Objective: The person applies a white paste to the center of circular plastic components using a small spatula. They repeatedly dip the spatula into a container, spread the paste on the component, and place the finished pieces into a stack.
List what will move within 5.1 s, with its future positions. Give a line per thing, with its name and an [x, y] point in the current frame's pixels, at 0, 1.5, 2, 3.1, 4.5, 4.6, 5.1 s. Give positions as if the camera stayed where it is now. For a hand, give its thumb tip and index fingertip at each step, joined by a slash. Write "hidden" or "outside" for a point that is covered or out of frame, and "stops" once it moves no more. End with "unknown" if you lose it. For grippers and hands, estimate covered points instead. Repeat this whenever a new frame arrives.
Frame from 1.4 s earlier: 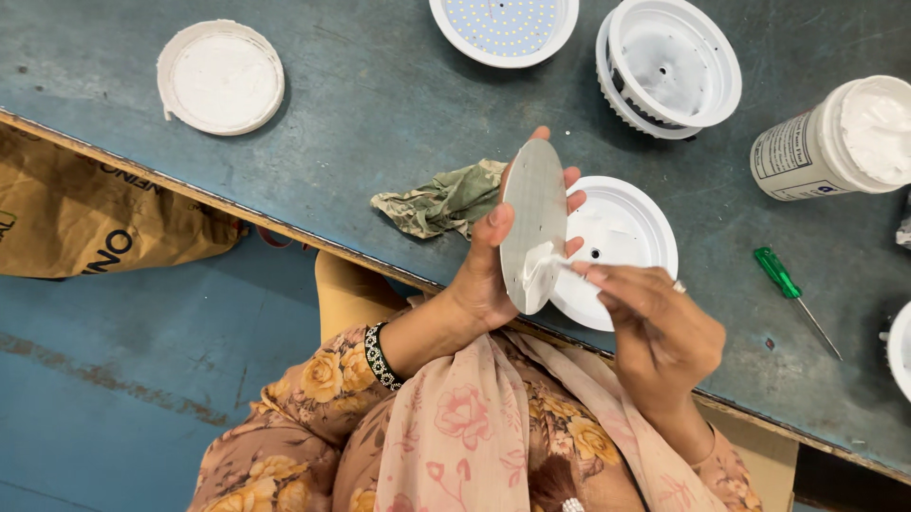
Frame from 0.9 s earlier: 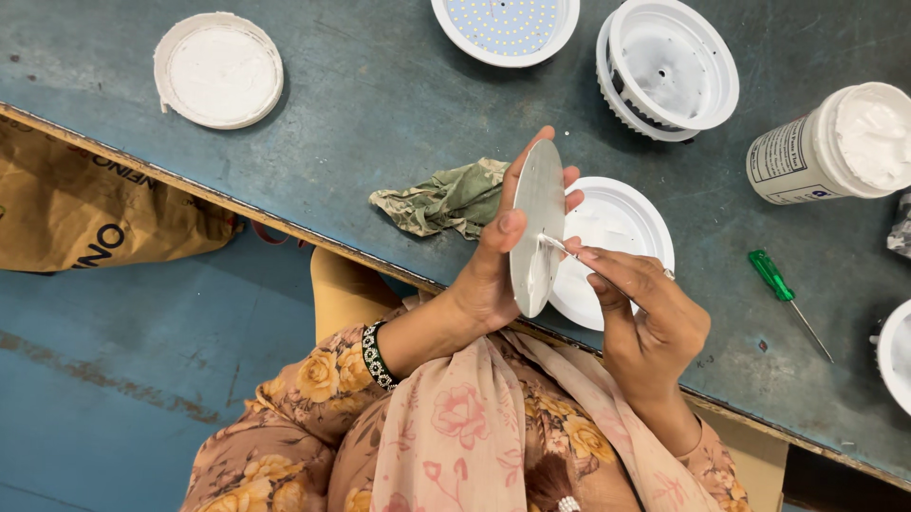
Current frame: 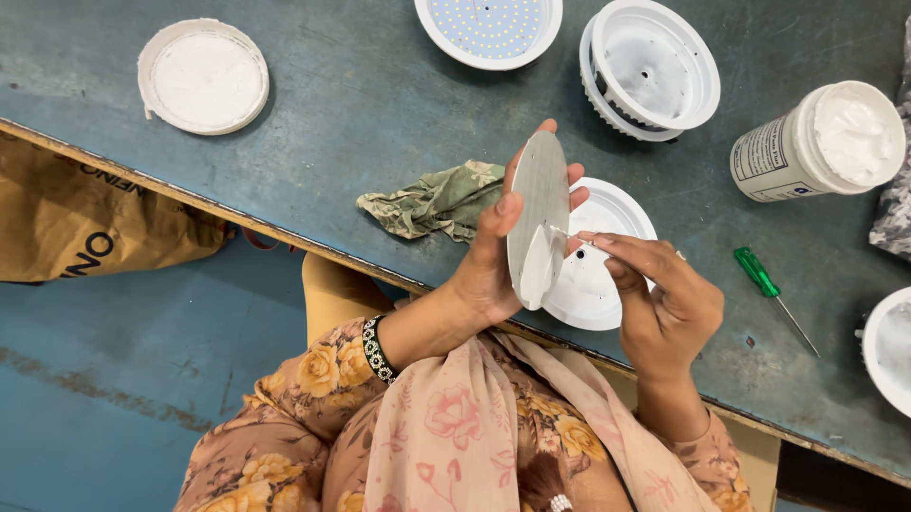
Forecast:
round LED board with metal back: [538, 219] [542, 226] [557, 245] [557, 238] [538, 231] stops
small metal spatula: [569, 236] [612, 212] [610, 185] [609, 181] [588, 182] [586, 182] [571, 208]
left hand: [509, 204]/[541, 130] [509, 210]/[550, 139] [538, 234]/[577, 157] [542, 205]/[570, 153] [505, 187]/[557, 150] [506, 188]/[557, 151] [500, 173]/[554, 145]
right hand: [608, 258]/[605, 243] [639, 230]/[640, 213] [633, 195]/[633, 183] [635, 195]/[640, 184] [611, 196]/[613, 178] [608, 195]/[609, 177] [585, 225]/[588, 207]

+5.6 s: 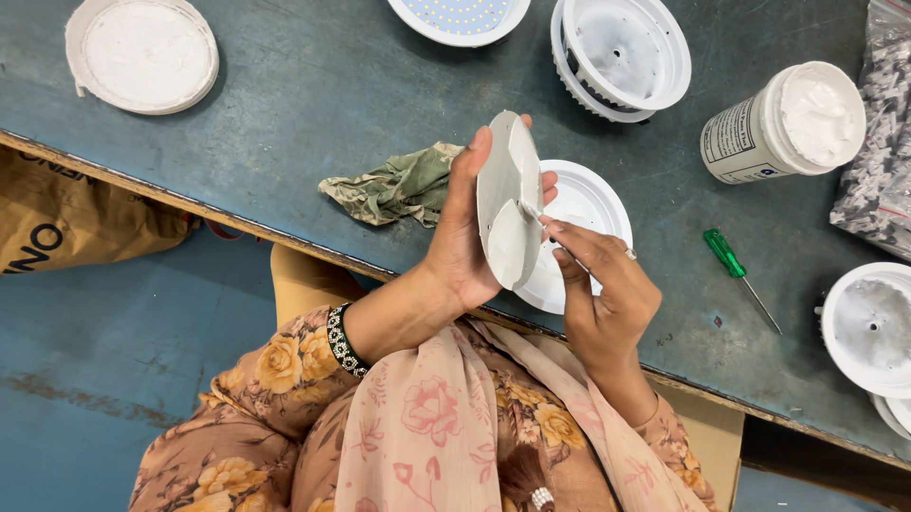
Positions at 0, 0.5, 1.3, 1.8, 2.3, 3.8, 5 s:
round LED board with metal back: [510, 201] [485, 185] [472, 181] [508, 200] [506, 198] [515, 175] [508, 158]
small metal spatula: [538, 219] [549, 242] [533, 225] [540, 214] [561, 196] [567, 221] [549, 252]
left hand: [468, 139]/[526, 126] [431, 119]/[505, 111] [393, 105]/[502, 93] [462, 135]/[538, 95] [459, 127]/[541, 94] [479, 115]/[531, 73] [451, 85]/[518, 62]
right hand: [555, 244]/[557, 225] [575, 256]/[573, 242] [541, 258]/[539, 246] [574, 240]/[573, 228] [587, 217]/[588, 207] [591, 235]/[592, 219] [571, 281]/[576, 272]

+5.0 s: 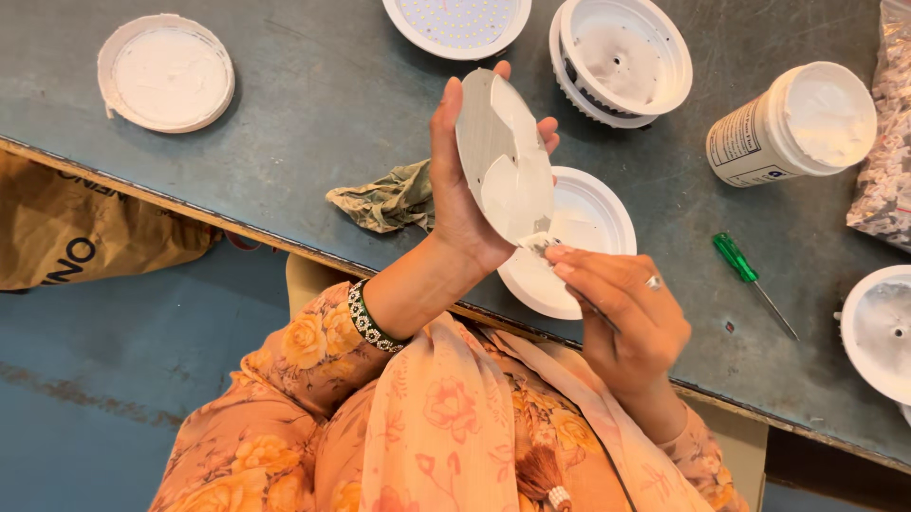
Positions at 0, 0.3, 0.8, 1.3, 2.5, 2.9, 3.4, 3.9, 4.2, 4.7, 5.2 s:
round LED board with metal back: [504, 158] [503, 166] [505, 178] [497, 163] [535, 152] [549, 194] [539, 201] [528, 195] [537, 199] [536, 198] [529, 194]
small metal spatula: [544, 247] [564, 253] [574, 281] [554, 244] [581, 257] [623, 205] [578, 203] [518, 224] [562, 160] [566, 173] [551, 196]
left hand: [445, 88]/[511, 65] [440, 89]/[516, 84] [439, 92]/[534, 95] [429, 103]/[500, 67] [483, 115]/[555, 53] [502, 154]/[575, 102] [517, 178]/[565, 107] [472, 140]/[543, 97] [495, 156]/[556, 96] [500, 164]/[548, 100] [496, 156]/[537, 93]
right hand: [567, 276]/[570, 265] [588, 278]/[590, 271] [600, 304]/[595, 302] [582, 269]/[577, 255] [605, 269]/[604, 248] [645, 230]/[653, 207] [611, 220]/[613, 200] [547, 266]/[538, 241] [598, 203]/[589, 173] [586, 196]/[588, 170] [580, 221]/[576, 195]

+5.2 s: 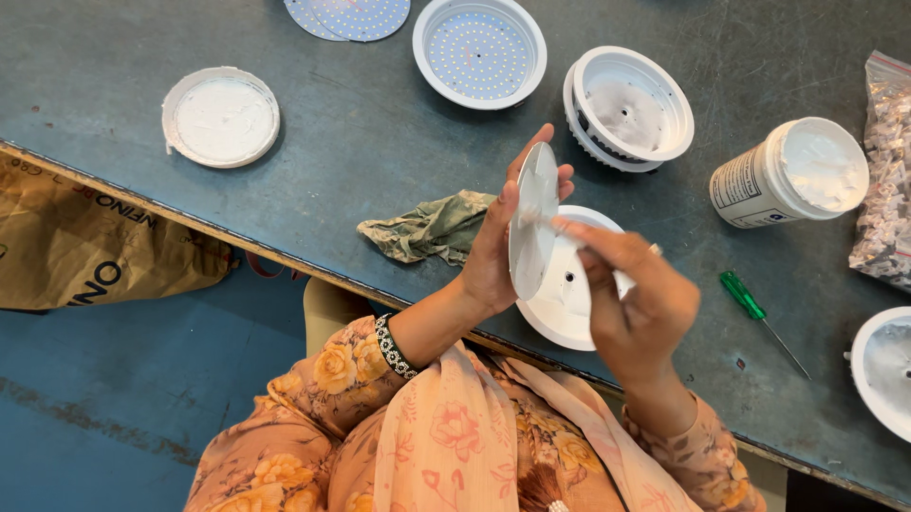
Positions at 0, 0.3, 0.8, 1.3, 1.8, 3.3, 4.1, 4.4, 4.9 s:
round LED board with metal back: [534, 220] [539, 225] [531, 225] [532, 222] [527, 214] [504, 207] [520, 228] [529, 235] [523, 238]
small metal spatula: [552, 222] [540, 199] [541, 196] [541, 202] [521, 209] [515, 285] [515, 281] [568, 214] [570, 242]
left hand: [503, 185]/[541, 131] [503, 189]/[550, 136] [497, 188]/[543, 136] [495, 194]/[540, 137] [474, 180]/[523, 134] [441, 152]/[500, 124] [462, 181]/[538, 131] [468, 179]/[555, 144] [464, 165]/[553, 151]
right hand: [579, 245]/[575, 221] [561, 248]/[555, 219] [578, 231]/[569, 206] [562, 227]/[560, 204] [545, 243]/[540, 219] [556, 311]/[553, 292] [553, 299]/[540, 282] [581, 250]/[578, 235] [597, 271]/[585, 256]

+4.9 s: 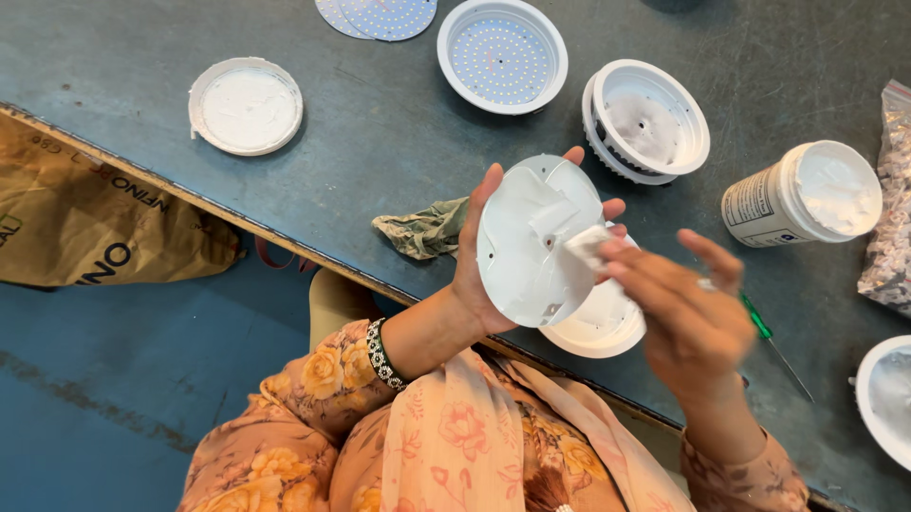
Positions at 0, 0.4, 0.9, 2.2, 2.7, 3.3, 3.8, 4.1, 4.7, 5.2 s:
round LED board with metal back: [541, 240] [534, 236] [533, 239] [650, 302] [624, 300] [601, 295] [518, 34] [531, 53] [533, 64] [534, 51]
small metal spatula: [589, 246] [540, 244] [573, 231] [728, 312] [718, 316] [710, 314] [708, 316] [702, 316] stops
white round lamp housing: [595, 302] [595, 302] [595, 302] [595, 302] [633, 295] [613, 297] [518, 26] [532, 49] [534, 58] [538, 45]
white lamp housing with LED board: [503, 55] [503, 55] [503, 55] [503, 55] [503, 55] [503, 55] [503, 55] [503, 55] [503, 55] [526, 97]
green cloth rag: [424, 230] [424, 230] [424, 230] [424, 230] [424, 230] [424, 230] [468, 167] [475, 164] [471, 224] [471, 207]
left hand: [486, 164]/[576, 155] [486, 171]/[564, 153] [483, 172]/[567, 160] [624, 354]/[679, 293] [613, 337]/[605, 304] [566, 247]/[560, 226] [448, 53]/[442, 52] [478, 51]/[451, 51] [494, 198]/[497, 189] [489, 53]/[474, 54]
right hand: [615, 277]/[605, 261] [578, 280]/[559, 264] [590, 268]/[581, 254] [755, 326]/[757, 317] [744, 328]/[746, 321] [731, 324]/[732, 320] [731, 322]/[733, 316] [724, 322]/[726, 316] [721, 318]/[720, 312] [719, 321]/[717, 314]

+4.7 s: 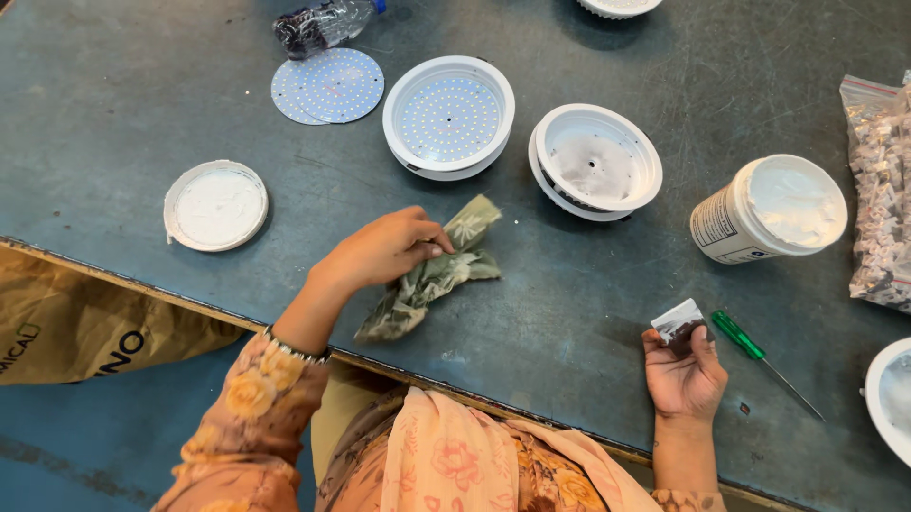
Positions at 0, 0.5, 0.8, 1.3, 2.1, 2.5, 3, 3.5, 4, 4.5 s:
round LED board with metal back: [448, 119] [468, 95] [496, 14] outside outside outside hidden hidden hidden hidden
small metal spatula: [678, 323] [678, 328] [665, 328] [655, 336] [653, 342] [643, 355] [645, 314] [897, 179] [847, 151] [832, 158]
white round lamp housing: [448, 114] [469, 90] [497, 4] outside outside outside outside outside outside hidden
white lamp housing with LED board: [450, 168] [466, 141] [517, 56] [526, 30] outside outside outside outside outside hidden
white round lamp housing: [598, 158] [598, 158] [598, 158] [598, 158] [598, 158] [598, 158] [598, 158] [540, 136] [494, 309] [493, 321]
green cloth rag: [431, 273] [433, 254] stops
left hand: [438, 250]/[441, 240] [424, 107]/[413, 109] [456, 45]/[448, 47] outside outside outside [561, 39]/[544, 45] [496, 107]/[486, 84] [441, 270]/[438, 250] [443, 289]/[440, 275]
right hand: [703, 328]/[702, 322] [702, 331]/[699, 324] [692, 334]/[690, 324] [682, 340]/[676, 327] [680, 344]/[669, 332] [672, 356]/[665, 342] [676, 323]/[668, 309] [906, 231]/[895, 196] [852, 149]/[864, 136] [855, 155]/[875, 140]

